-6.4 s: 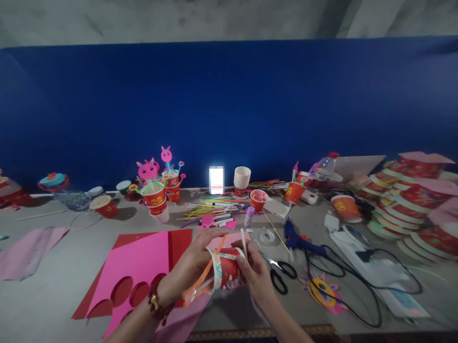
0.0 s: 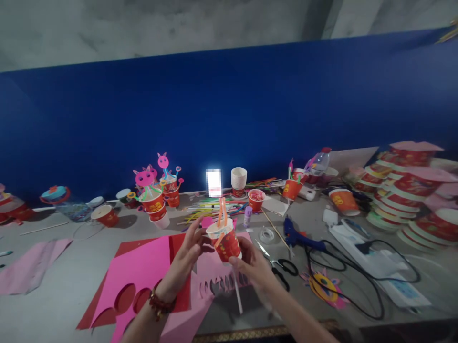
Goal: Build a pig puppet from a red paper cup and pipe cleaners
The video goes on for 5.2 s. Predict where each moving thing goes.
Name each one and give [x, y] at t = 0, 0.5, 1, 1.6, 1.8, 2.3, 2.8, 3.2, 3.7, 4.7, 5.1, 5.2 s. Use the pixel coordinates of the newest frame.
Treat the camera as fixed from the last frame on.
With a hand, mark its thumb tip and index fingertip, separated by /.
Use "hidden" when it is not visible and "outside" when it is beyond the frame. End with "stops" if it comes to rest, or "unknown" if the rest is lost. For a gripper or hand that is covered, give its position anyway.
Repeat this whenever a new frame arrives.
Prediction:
red paper cup with orange straw arms: [225, 241] [224, 234] [226, 252] [228, 248] [228, 247] [232, 234] [231, 227] [230, 225] [231, 221] stops
left hand: [202, 243]/[207, 221] [210, 246]/[205, 228] [221, 281]/[218, 235] [225, 278]/[221, 231] [228, 271]/[221, 229] [231, 254]/[220, 220] [214, 225]/[219, 222] [211, 222]/[219, 220] [213, 219]/[216, 219] [214, 212]/[219, 213] [217, 213]/[216, 217] [217, 213]/[216, 217]
right hand: [229, 257]/[226, 241] [229, 254]/[223, 233] [234, 274]/[218, 244] [222, 229]/[223, 229] [225, 229]/[225, 230] [232, 227]/[227, 213] [229, 237]/[228, 193] [227, 240]/[226, 191] [228, 237]/[228, 191] [228, 230]/[227, 190] [228, 230]/[225, 199] [228, 230]/[225, 200]

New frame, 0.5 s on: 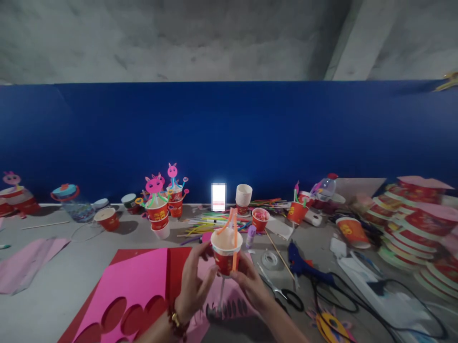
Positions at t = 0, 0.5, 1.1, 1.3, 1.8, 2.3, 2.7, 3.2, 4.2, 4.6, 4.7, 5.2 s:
red paper cup with orange straw arms: [226, 252] [227, 273] [231, 268] [231, 267] [235, 254] [234, 246] [233, 243] [235, 239] stops
left hand: [211, 264]/[208, 244] [219, 306]/[220, 252] [225, 302]/[224, 249] [229, 295]/[224, 247] [232, 275]/[224, 237] [216, 242]/[222, 239] [214, 238]/[222, 237] [216, 235]/[220, 235] [219, 227]/[223, 230] [221, 229]/[220, 233] [221, 229]/[219, 233] [230, 241]/[227, 222]
right hand: [230, 276]/[224, 251] [235, 299]/[219, 263] [227, 246]/[227, 247] [229, 247]/[229, 247] [237, 245]/[231, 230] [232, 256]/[233, 209] [229, 260]/[231, 207] [231, 256]/[234, 208] [231, 248]/[232, 206] [232, 249]/[230, 215] [232, 248]/[230, 217] [249, 223]/[235, 210]

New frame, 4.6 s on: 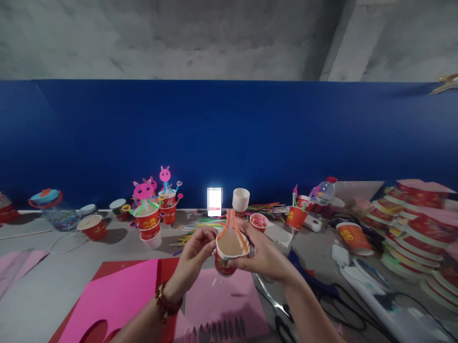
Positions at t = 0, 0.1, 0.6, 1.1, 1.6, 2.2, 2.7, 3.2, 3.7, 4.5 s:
red paper cup with orange straw arms: [230, 251] [230, 252] [229, 250] [231, 254] [229, 252] [228, 252] [226, 252] [224, 253] [219, 276] [218, 279]
left hand: [216, 240]/[215, 244] [216, 240]/[214, 245] [226, 254]/[223, 231] [225, 255]/[221, 231] [222, 252]/[218, 230] [221, 248]/[218, 230] [218, 246]/[218, 229] [217, 250]/[216, 231] [217, 307]/[212, 252] [211, 302]/[208, 256]
right hand: [228, 263]/[226, 224] [228, 263]/[226, 225] [247, 234]/[231, 218] [236, 230]/[240, 237] [238, 232]/[241, 240] [237, 237]/[240, 246] [239, 240]/[236, 243] [231, 278]/[228, 244] [234, 291]/[233, 266] [245, 294]/[241, 292]

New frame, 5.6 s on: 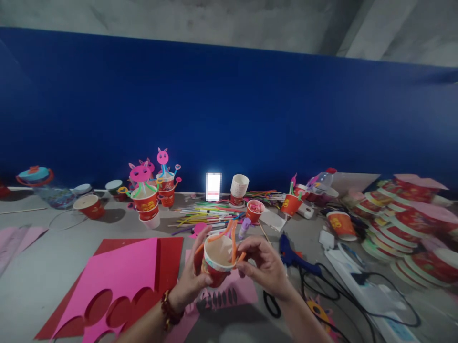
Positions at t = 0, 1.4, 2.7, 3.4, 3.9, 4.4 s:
red paper cup with orange straw arms: [218, 260] [224, 252] [230, 253] stops
blue hot glue gun: [294, 258] [295, 256] [319, 249] [291, 290] stops
left hand: [211, 278]/[209, 228] [224, 264]/[230, 268] [231, 266]/[237, 270] [234, 266]/[239, 270] [236, 268]/[240, 274] [237, 268]/[240, 275]
right hand: [236, 264]/[240, 251] [287, 257]/[283, 244] [319, 258]/[310, 250] [296, 305]/[288, 287] [294, 304]/[286, 279] [295, 305]/[287, 280]

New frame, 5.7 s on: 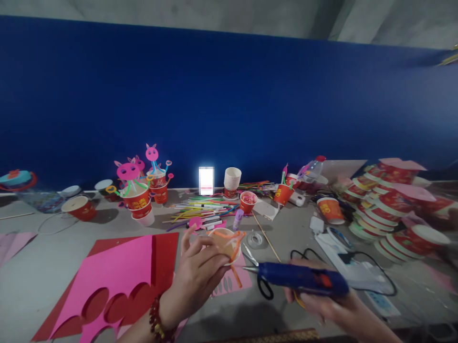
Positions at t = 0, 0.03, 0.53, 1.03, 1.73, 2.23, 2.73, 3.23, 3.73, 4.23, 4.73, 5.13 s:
red paper cup with orange straw arms: [224, 248] [224, 248] [224, 251] [221, 253] [221, 256] [221, 249] [219, 240] [218, 242] [220, 236] [217, 244] [213, 246] [221, 259]
blue hot glue gun: [301, 279] [310, 277] [294, 236] [281, 233] stops
left hand: [225, 259]/[231, 264] [225, 259]/[231, 263] [224, 261]/[230, 267] [222, 263]/[227, 268] [226, 270]/[232, 274] [222, 264]/[224, 264] [210, 267]/[220, 256] [213, 272]/[220, 253] [212, 265]/[217, 245] [213, 257]/[205, 241] [211, 258]/[199, 229] [221, 270]/[212, 236]
right hand: [298, 287]/[286, 278] [304, 285]/[289, 281] [295, 239]/[293, 233] [281, 238]/[276, 226] [233, 276]/[232, 271] [226, 267]/[226, 266] [225, 253]/[225, 254] [224, 251]/[225, 252] [221, 253]/[219, 245] [220, 269]/[211, 248] [254, 254]/[245, 250] [238, 251]/[236, 231]

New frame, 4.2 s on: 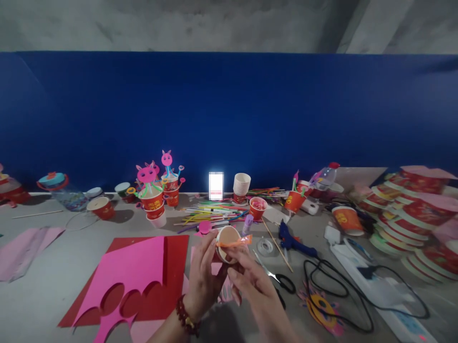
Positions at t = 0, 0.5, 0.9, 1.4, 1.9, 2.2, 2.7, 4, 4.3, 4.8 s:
red paper cup with orange straw arms: [228, 246] [224, 248] [232, 260] [234, 261] [234, 262] [235, 262] [230, 257] [225, 257] stops
left hand: [223, 260]/[216, 241] [221, 259]/[210, 231] [231, 272]/[223, 238] [230, 274]/[224, 241] [232, 280]/[224, 243] [237, 278]/[227, 241] [232, 268]/[223, 240] [233, 270]/[219, 237] [232, 269]/[218, 237] [230, 267]/[217, 237]
right hand: [231, 268]/[222, 249] [265, 257]/[255, 252] [248, 253]/[247, 233] [239, 237]/[238, 241] [233, 242]/[235, 237] [234, 241]/[236, 237] [248, 240]/[245, 238] [245, 274]/[238, 263] [243, 273]/[234, 271] [247, 278]/[237, 273]

